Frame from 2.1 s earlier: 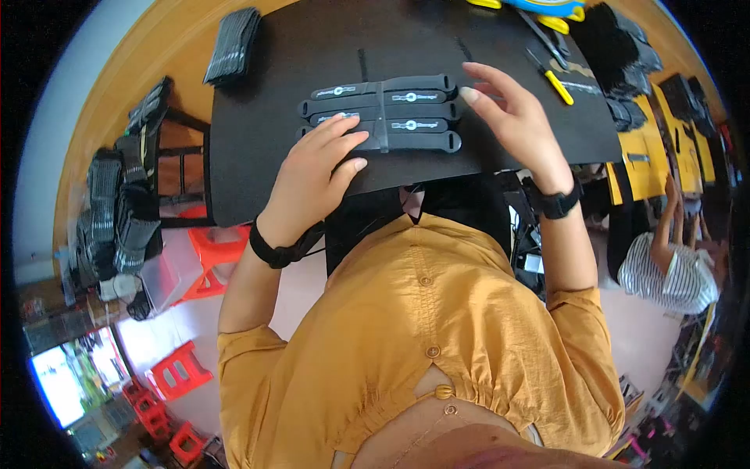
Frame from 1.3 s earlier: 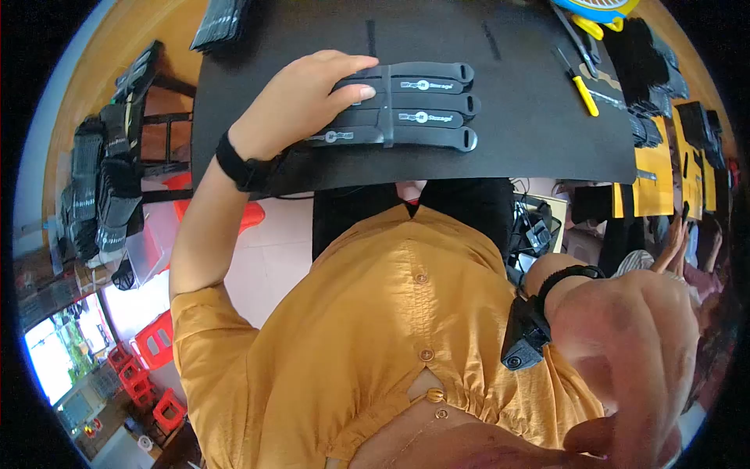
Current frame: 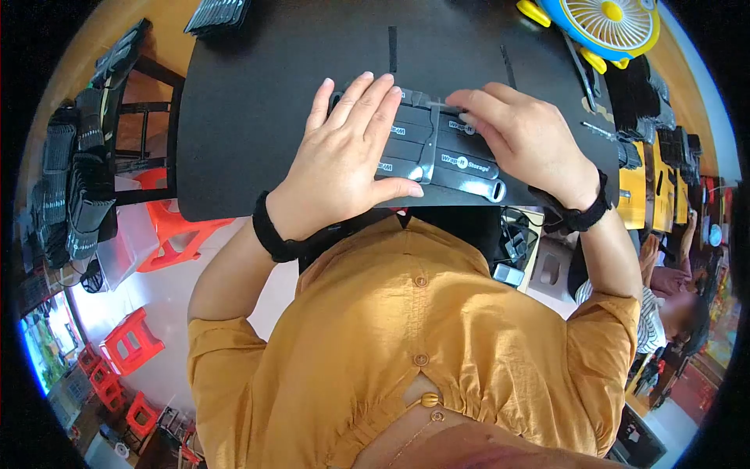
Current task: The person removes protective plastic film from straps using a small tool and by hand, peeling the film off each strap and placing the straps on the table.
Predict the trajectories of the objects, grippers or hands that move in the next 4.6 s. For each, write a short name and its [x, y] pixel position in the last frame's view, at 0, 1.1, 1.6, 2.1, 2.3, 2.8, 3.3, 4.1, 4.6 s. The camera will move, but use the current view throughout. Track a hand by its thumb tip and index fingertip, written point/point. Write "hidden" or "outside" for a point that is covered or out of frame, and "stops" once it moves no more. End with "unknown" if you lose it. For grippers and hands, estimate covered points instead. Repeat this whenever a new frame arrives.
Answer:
yellow-handled screwdriver: [457, 110] [449, 107] [458, 115] [448, 110] [445, 111] [433, 112] [466, 114] [507, 75] [538, 108]
left hand: [409, 185]/[397, 91] [408, 187]/[401, 94] [409, 192]/[401, 100] [408, 193]/[401, 100] [406, 192]/[398, 101] [406, 191]/[402, 103] [408, 191]/[405, 105] stops
right hand: [478, 118]/[458, 99] [477, 125]/[451, 107] [490, 131]/[466, 115] [478, 129]/[452, 109] [474, 131]/[450, 109] [452, 118]/[437, 107] [450, 118]/[442, 98] [509, 81]/[504, 68] [427, 116]/[424, 88]

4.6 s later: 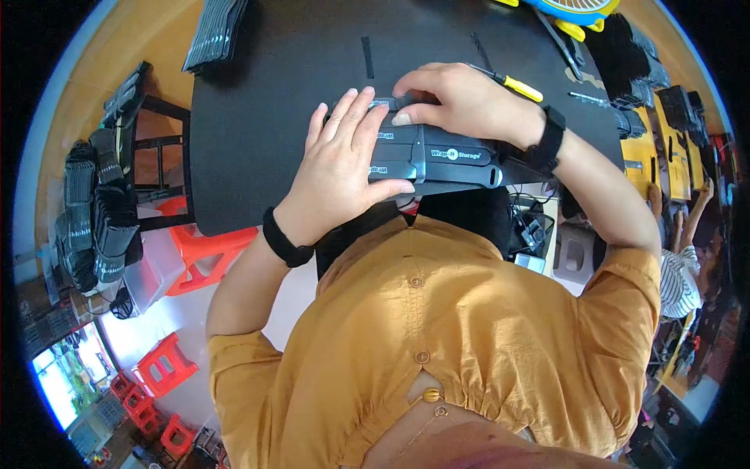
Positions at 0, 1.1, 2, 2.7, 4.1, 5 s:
yellow-handled screwdriver: [512, 83] [512, 83] [512, 83] [512, 83] [512, 83] [475, 94]
bundle of gray and black straps: [415, 148] [414, 148] [415, 177] [378, 106] [372, 114] [371, 116]
gray strap with black backing: hidden hidden hidden hidden [310, 107] [327, 106]
thin gray tie strap: [420, 150] [418, 153] [414, 167] [389, 98] [273, 98] [377, 107]
left hand: [404, 185]/[385, 108] [405, 183]/[380, 109] [381, 206]/[391, 138] [376, 129]/[363, 100] [238, 98]/[251, 113] [362, 146]/[357, 141]
right hand: [405, 112]/[399, 87] [404, 116]/[405, 102] [432, 110]/[432, 124] [419, 94]/[414, 103] [393, 136]/[389, 87] [479, 68]/[477, 50]

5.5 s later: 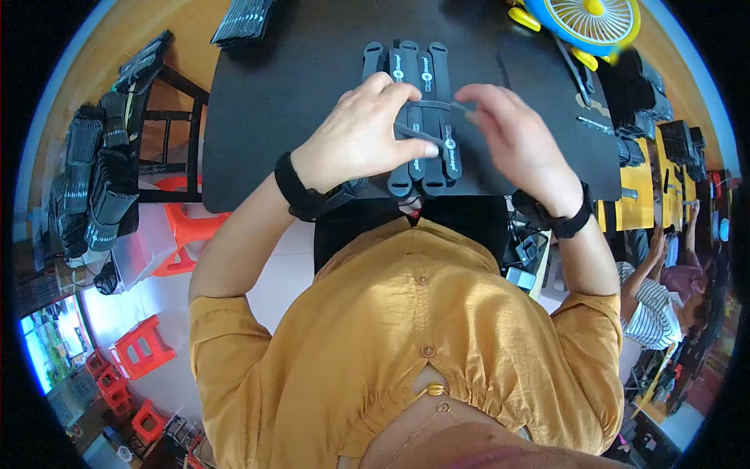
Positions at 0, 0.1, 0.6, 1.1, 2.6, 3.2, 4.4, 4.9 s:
yellow-handled screwdriver: [471, 113] [450, 122] hidden hidden hidden [423, 71] hidden [428, 80]
bundle of gray and black straps: [412, 117] [413, 118] [411, 113] [414, 106] [421, 105] stops
thin gray tie strap: [417, 134] [418, 133] [383, 104] [415, 120] [388, 123] [388, 114] [407, 125] [410, 130]
left hand: [422, 132]/[408, 100] [421, 140]/[412, 103] [392, 106]/[394, 103] [393, 123]/[415, 113] [400, 119]/[412, 105] [399, 112]/[399, 106] [397, 121]/[402, 111] [397, 122]/[403, 112]
right hand: [482, 116]/[466, 98] [469, 128]/[452, 108] [449, 121]/[438, 102] [444, 110]/[440, 91] [432, 87]/[424, 75] [424, 88]/[422, 78] [428, 92]/[425, 86] [424, 90]/[420, 82]

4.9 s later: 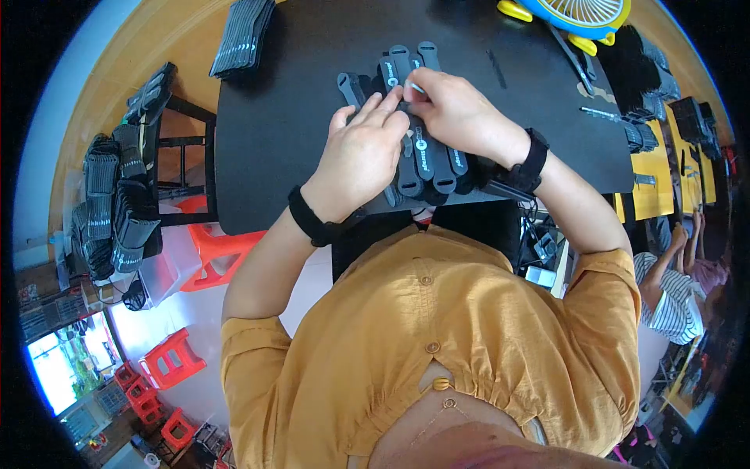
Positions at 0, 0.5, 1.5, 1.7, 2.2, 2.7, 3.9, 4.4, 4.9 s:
yellow-handled screwdriver: [420, 90] [513, 129] [554, 153] [556, 154] [544, 108] [572, 78] stops
bundle of gray and black straps: [418, 120] [438, 121] [433, 110] stops
thin gray tie strap: [407, 143] [402, 142] [392, 141] [393, 141] [394, 138] [391, 141] [388, 137] [393, 139] [394, 137]
left hand: [393, 137]/[398, 126] [389, 136]/[395, 123] [383, 137]/[392, 126] [383, 137]/[392, 127] [384, 136]/[392, 128] [388, 136]/[390, 131] [390, 132]/[388, 129] [404, 129]/[392, 133] [406, 128]/[393, 126]
right hand: [416, 102]/[411, 93] [488, 86]/[478, 68] [569, 124]/[552, 111] [572, 126]/[555, 111] [545, 120]/[542, 95] [613, 125]/[584, 94] [643, 160]/[631, 132] [648, 215]/[647, 207] [640, 207]/[639, 201]

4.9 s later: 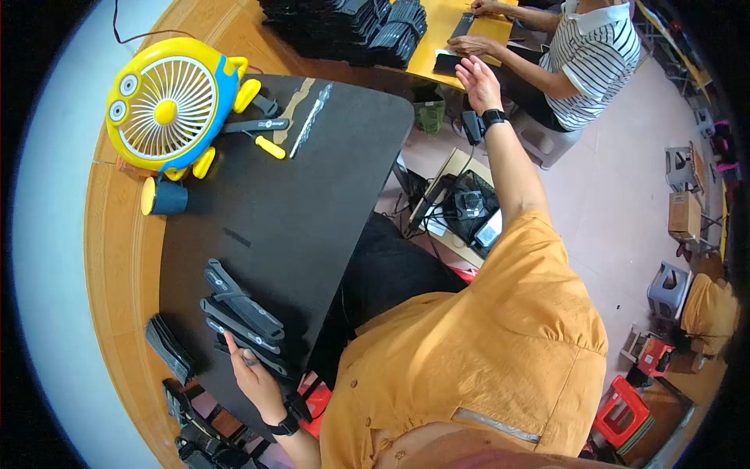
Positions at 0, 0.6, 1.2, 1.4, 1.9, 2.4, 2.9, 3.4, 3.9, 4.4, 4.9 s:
gray logo strap stack: [243, 345] [243, 345] [243, 345] [243, 345] [243, 345] [243, 345] [240, 348] [245, 333] [246, 339] [236, 340] [175, 323]
gray strap with black backing: hidden hidden hidden hidden hidden hidden hidden [258, 343] [241, 359] [256, 361] [256, 361]
thin gray tie strap: [250, 358] [249, 357] [249, 358] [249, 359] [248, 367] [246, 374] [243, 366] [250, 368] [253, 372] [258, 376] [258, 379]
left hand: [245, 351]/[245, 350] [244, 352]/[243, 348] [243, 351]/[245, 352] [244, 351]/[245, 349] [238, 358]/[237, 348] [245, 363]/[243, 358] [238, 361]/[240, 356] [242, 378]/[244, 377] [246, 379]/[247, 378] [249, 381]/[250, 383] [249, 383]/[250, 386]
right hand: [475, 62]/[470, 56] [473, 58]/[466, 52] [468, 58]/[461, 55] [469, 60]/[460, 57] [455, 105]/[434, 98] [272, 392]/[243, 383] [268, 362]/[238, 355] [271, 347]/[242, 338] [266, 364]/[250, 356] [250, 361]/[231, 354] [183, 317]/[154, 313]

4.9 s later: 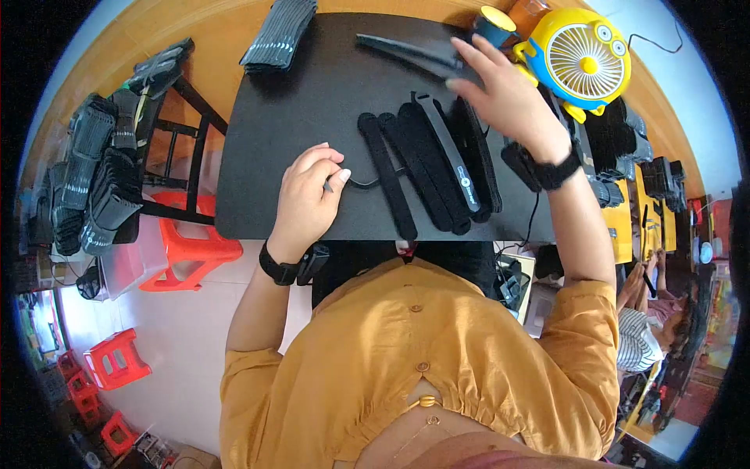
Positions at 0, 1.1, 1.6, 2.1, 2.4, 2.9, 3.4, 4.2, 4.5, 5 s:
bundle of gray and black straps: [441, 162] [441, 162] [441, 162] [441, 162] [430, 189] [414, 188] [333, 172] [362, 177] [384, 173] [533, 125]
gray logo strap stack: [410, 54] [413, 33] stops
gray logo strap stack: [450, 150] [425, 46] [422, 41] stops
gray strap with black backing: [388, 176] [388, 176] [384, 161] [401, 171] [459, 130] [460, 118] [522, 134] [461, 69] stops
thin gray tie strap: [361, 185] [361, 182] [358, 181] [362, 174] [356, 157] [338, 149] hidden hidden hidden hidden
left hand: [342, 172]/[335, 174] [342, 173]/[335, 175] [343, 174]/[338, 172] [339, 169]/[334, 169] [323, 161]/[320, 160] [296, 150]/[291, 151] [273, 129]/[269, 132] [296, 140]/[292, 142] [300, 143]/[297, 147] [297, 141]/[297, 148]
right hand: [460, 80]/[460, 38] [459, 65]/[451, 36] [395, 217]/[384, 176] [434, 190]/[410, 150] [492, 152]/[476, 116] [492, 125]/[474, 113] [549, 140]/[536, 132] [418, 244]/[387, 227] [447, 229]/[426, 197] [517, 161]/[547, 125]

